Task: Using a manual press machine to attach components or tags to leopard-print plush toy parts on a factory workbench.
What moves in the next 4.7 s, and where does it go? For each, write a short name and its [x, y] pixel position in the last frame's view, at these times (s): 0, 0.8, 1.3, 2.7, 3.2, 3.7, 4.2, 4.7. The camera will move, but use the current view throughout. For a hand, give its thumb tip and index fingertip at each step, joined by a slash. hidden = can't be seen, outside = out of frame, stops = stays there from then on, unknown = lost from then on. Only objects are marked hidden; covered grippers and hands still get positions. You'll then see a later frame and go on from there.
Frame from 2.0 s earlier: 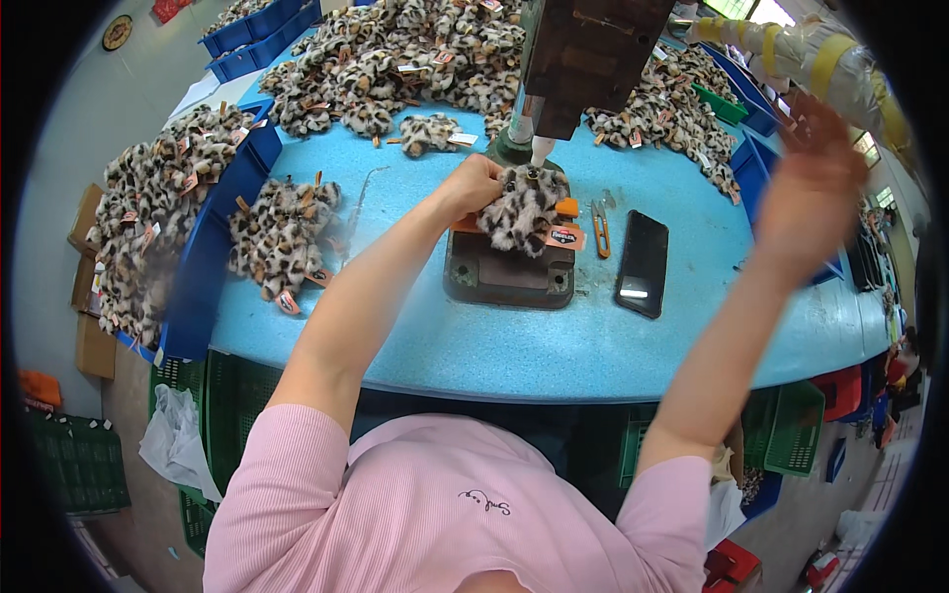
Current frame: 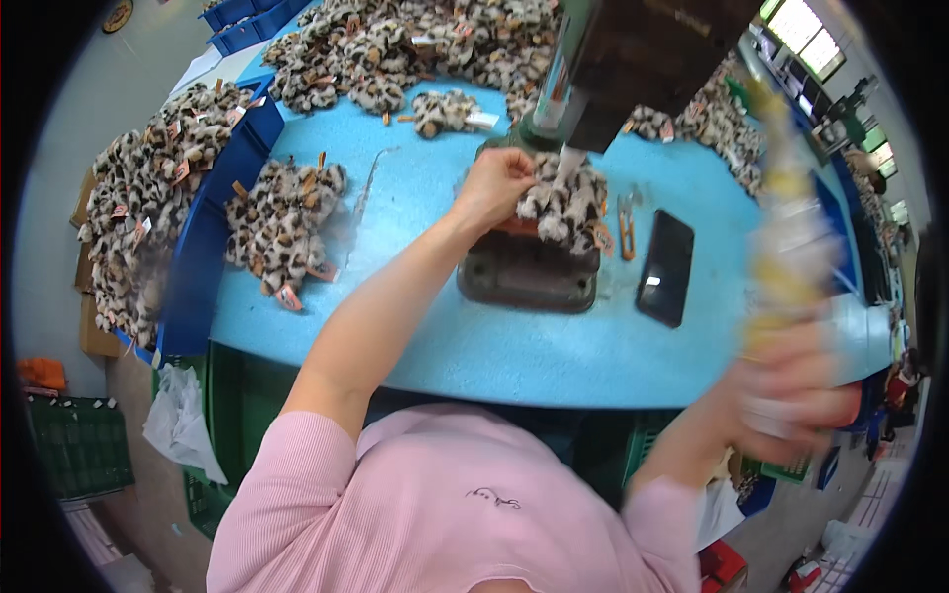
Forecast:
leopard-print plush toy skin: [566, 202] [385, 222] stops
leopard-print plush toy skin: [445, 111] [445, 111] [469, 158] [541, 263] [556, 213] stops
left hand: [529, 175]/[527, 173] [396, 177]/[397, 143] [463, 162]/[479, 153] [531, 239]/[523, 219] [544, 168]/[536, 169] [581, 200]/[577, 179] stops
right hand: [839, 382]/[826, 342] [544, 297]/[554, 269] [575, 269]/[577, 257] [574, 243]/[583, 239] [582, 192]/[582, 191] [587, 176]/[584, 172] [577, 162]/[578, 169] [588, 168]/[581, 176]

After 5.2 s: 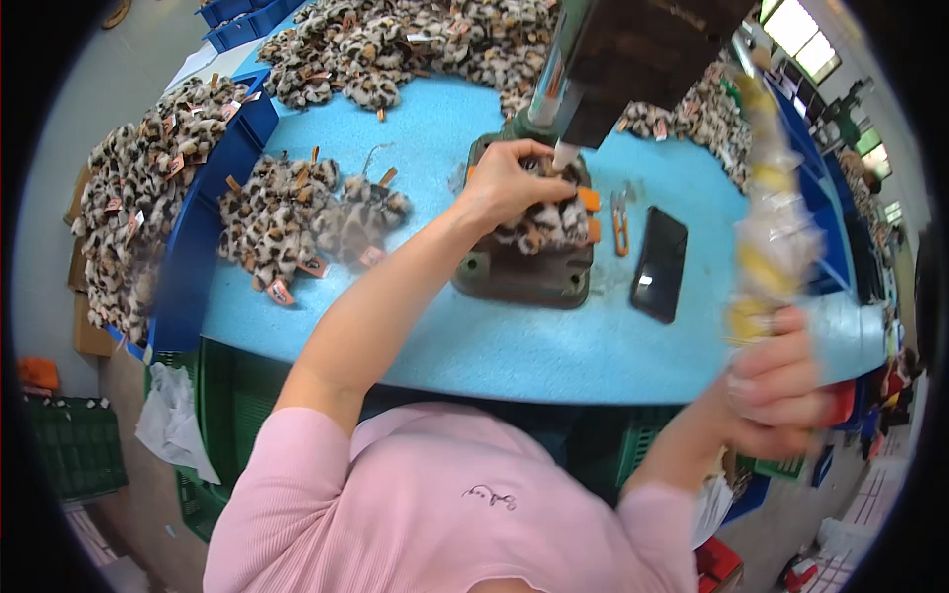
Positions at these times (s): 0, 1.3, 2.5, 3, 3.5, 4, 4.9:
tape-wrapped press lever: [776, 237] [835, 42] stops
left hand: [568, 192]/[556, 168] [523, 170]/[530, 160] [542, 175]/[539, 174] [541, 174]/[547, 173] [544, 179]/[541, 163] [534, 194]/[553, 162] [534, 195]/[534, 178]
right hand: [755, 473]/[754, 419] [576, 176]/[579, 175] [585, 174]/[586, 165] [578, 167]/[575, 167] [582, 178]/[578, 180] [573, 176]/[577, 171] [570, 184]/[573, 166]

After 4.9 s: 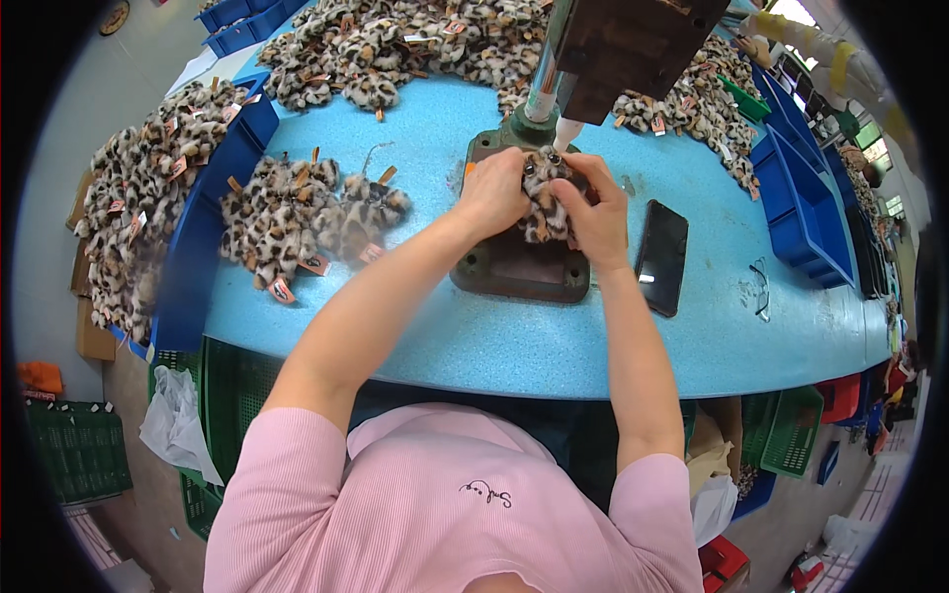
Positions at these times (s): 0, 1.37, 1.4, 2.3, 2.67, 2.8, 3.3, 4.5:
tape-wrapped press lever: [839, 56] [765, 227] [767, 227] [833, 45] [833, 45] [833, 45] [764, 212] [810, 43]
leopard-print plush toy skin: [547, 196] [553, 195] [551, 195] [553, 196] [554, 198] [555, 200] [556, 189] [366, 224]
leopard-print plush toy skin: [371, 90] [371, 90] [371, 90] [371, 90] [371, 90] [371, 90] [371, 90] [398, 108]
left hand: [523, 188]/[522, 170] [514, 177]/[519, 169] [516, 172]/[519, 167] [530, 167]/[527, 171] [521, 175]/[518, 180] [523, 176]/[520, 181] [522, 176]/[515, 179] [382, 102]/[386, 99]
right hand: [564, 175]/[566, 157] [783, 461]/[760, 415] [786, 479]/[763, 426] [576, 151]/[580, 155] [568, 148]/[560, 156] [565, 149]/[564, 163] [814, 427]/[789, 389] [576, 258]/[576, 252]

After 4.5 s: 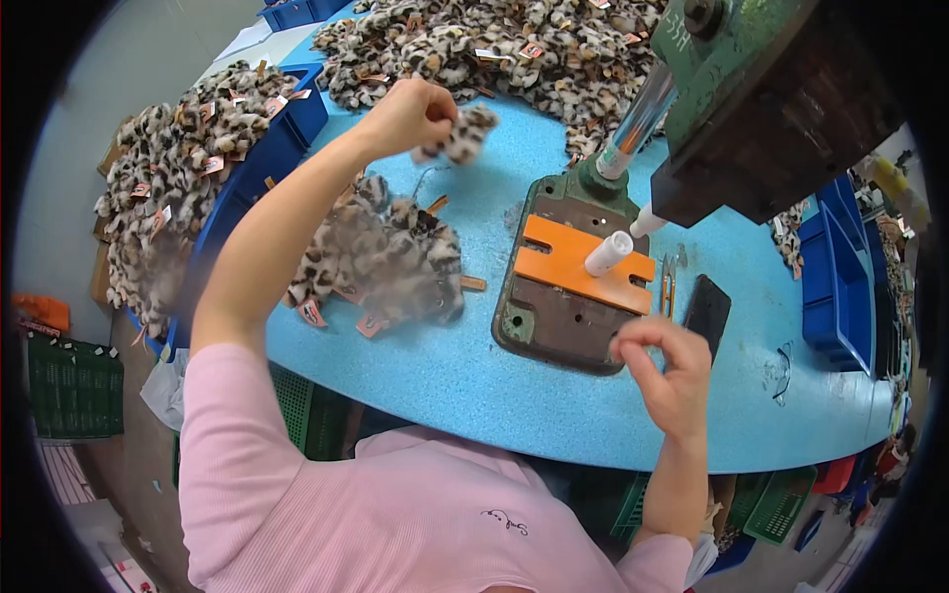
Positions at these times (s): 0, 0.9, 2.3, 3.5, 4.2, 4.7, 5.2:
tape-wrapped press lever: [896, 185] [896, 185] [799, 352] hidden hidden hidden hidden
leopard-print plush toy skin: [460, 135] [600, 344] [589, 276] [608, 292] [599, 264] stops
left hand: [443, 125]/[447, 122] [581, 298]/[572, 289] [595, 265]/[596, 233] [590, 261]/[589, 240] [591, 230]/[591, 222] [582, 238]/[596, 231] [573, 237]/[581, 232]
right hand: [625, 350]/[626, 344] [613, 314]/[614, 297] [760, 520]/[746, 478] [632, 266]/[637, 258] [617, 240]/[620, 239] [627, 240]/[630, 226] [638, 236]/[636, 228]

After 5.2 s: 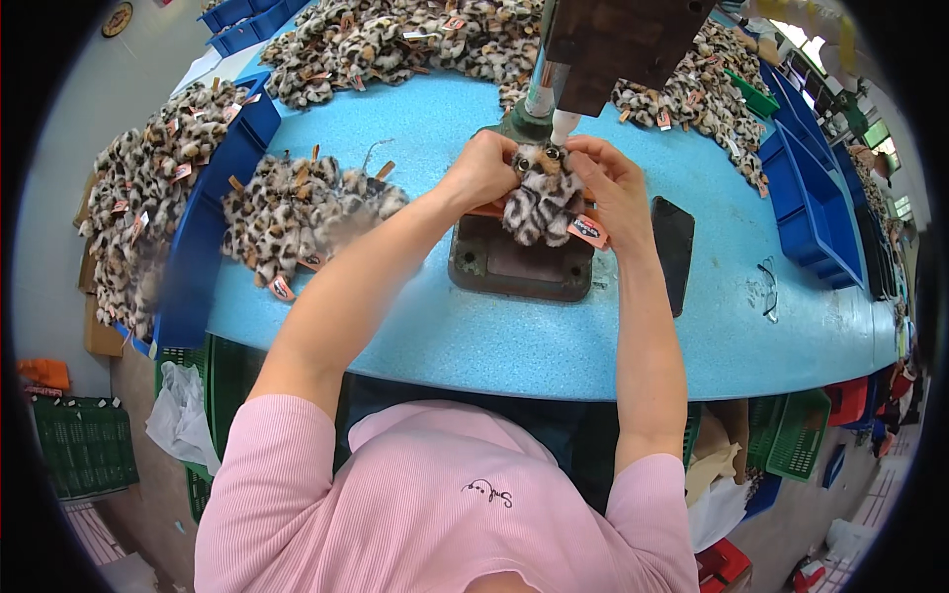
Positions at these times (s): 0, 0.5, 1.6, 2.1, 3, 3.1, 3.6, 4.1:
leopard-print plush toy skin: [543, 193] [549, 194] [557, 187] [549, 195] [556, 198] [557, 197] stops
left hand: [517, 176]/[525, 171] [521, 174]/[532, 172] [534, 161]/[531, 165] [527, 171]/[525, 171] [534, 193]/[540, 145] [534, 194]/[539, 146] [540, 195]/[543, 148] [531, 181]/[529, 148]
right hand: [573, 156]/[570, 150] [629, 132]/[625, 128] [581, 157]/[585, 155] [573, 150]/[565, 148] [568, 150]/[564, 157] [572, 145]/[564, 153] [615, 137]/[602, 132] [851, 476]/[807, 434]

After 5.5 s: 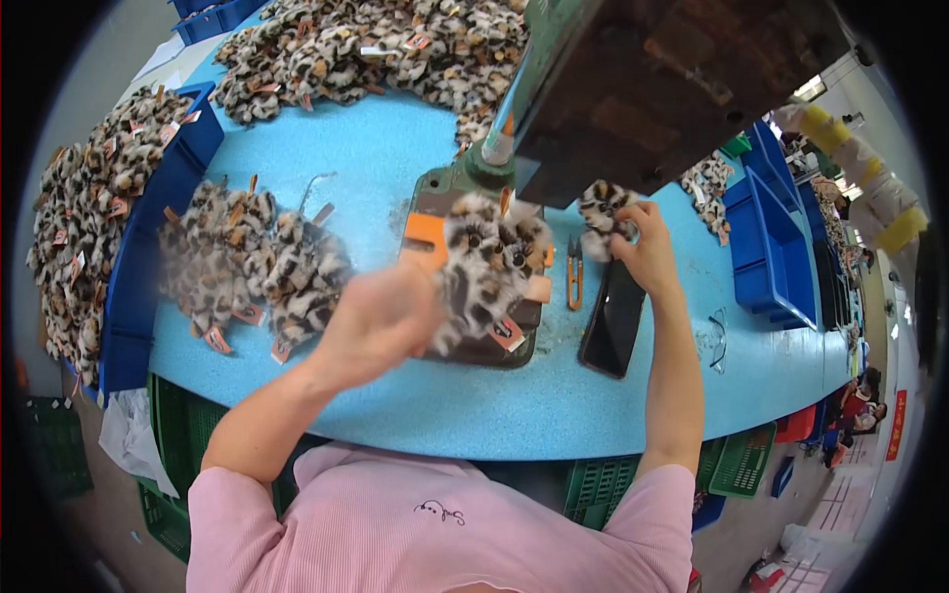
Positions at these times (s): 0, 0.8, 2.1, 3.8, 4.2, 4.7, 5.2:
tape-wrapped press lever: [866, 170] [866, 170] [866, 170] [866, 170] [768, 370] [873, 158] [873, 158]
leopard-print plush toy skin: [486, 270] [321, 303] [302, 292] stops
leopard-print plush toy skin: [608, 216] [590, 205] [490, 247] [486, 253] [500, 264] [497, 337] [493, 300]
left hand: [439, 312]/[421, 319] [334, 247]/[328, 209] [475, 201]/[460, 206] [503, 258]/[500, 230] [509, 253]/[492, 219] [468, 295]/[476, 291] [472, 279]/[468, 258]
right hand: [618, 236]/[622, 218] [602, 220]/[613, 226] [525, 216]/[524, 215] [836, 209]/[858, 209] [795, 535]/[826, 472] [559, 309]/[531, 314] [529, 276]/[534, 261]

